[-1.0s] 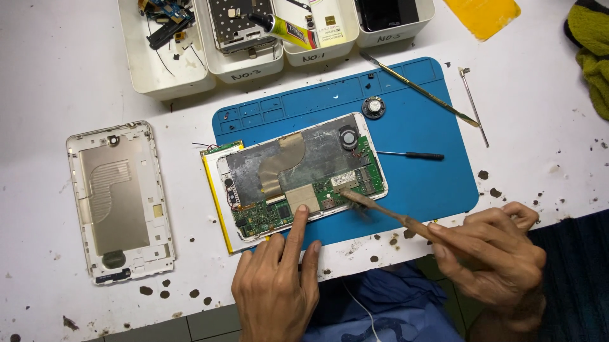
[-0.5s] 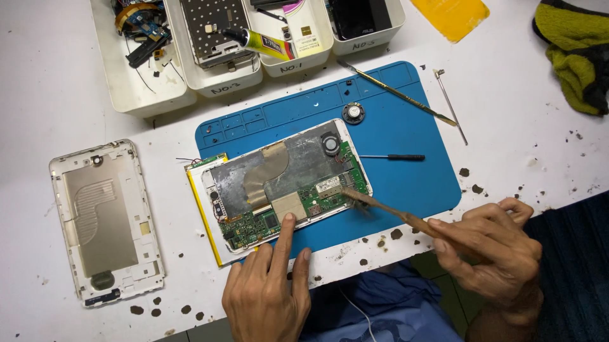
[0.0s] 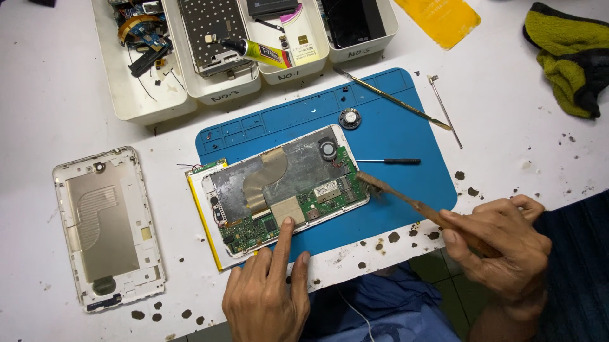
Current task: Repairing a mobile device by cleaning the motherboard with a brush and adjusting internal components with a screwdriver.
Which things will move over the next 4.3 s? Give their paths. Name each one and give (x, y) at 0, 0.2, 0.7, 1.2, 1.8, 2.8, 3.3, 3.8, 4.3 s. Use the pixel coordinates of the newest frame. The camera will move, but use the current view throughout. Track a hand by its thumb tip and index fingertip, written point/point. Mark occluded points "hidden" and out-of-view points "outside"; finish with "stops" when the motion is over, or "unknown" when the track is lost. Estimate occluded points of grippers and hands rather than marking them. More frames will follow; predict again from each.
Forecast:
wooden-handled cleaning brush: (423, 209) (413, 209) (414, 189) (404, 169) (460, 91) outside outside outside (389, 9)
left hand: (305, 251)/(288, 219) (306, 252)/(288, 218) (308, 253)/(288, 219) (309, 253)/(290, 218) (251, 274)/(243, 252) (201, 259)/(191, 229) (202, 256)/(191, 232) (250, 272)/(211, 182) (278, 257)/(268, 163)
right hand: (444, 226)/(443, 214) (437, 224)/(436, 212) (434, 208)/(435, 196) (424, 189)/(420, 174) (501, 111)/(495, 102) (582, 4)/outside outside outside outside

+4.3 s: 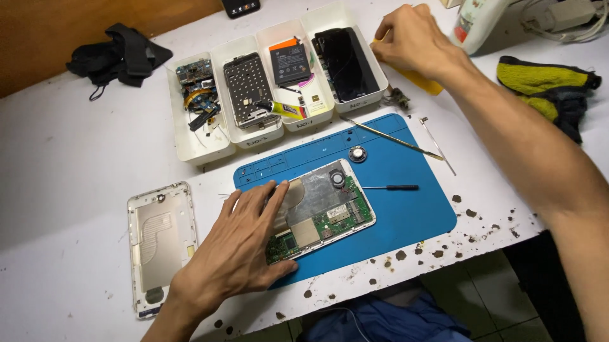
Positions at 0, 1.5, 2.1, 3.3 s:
wooden-handled cleaning brush: (383, 68) (385, 89) stops
opened tablet with green motherboard: (309, 211) (351, 230) (343, 228) (342, 224)
left hand: (297, 268)/(287, 185) (292, 257)/(378, 201) (272, 218)/(281, 182) (280, 196)/(274, 185)
right hand: (374, 47)/(380, 45) (395, 189)/(397, 189) (388, 208)/(371, 173) (371, 275)/(363, 241)

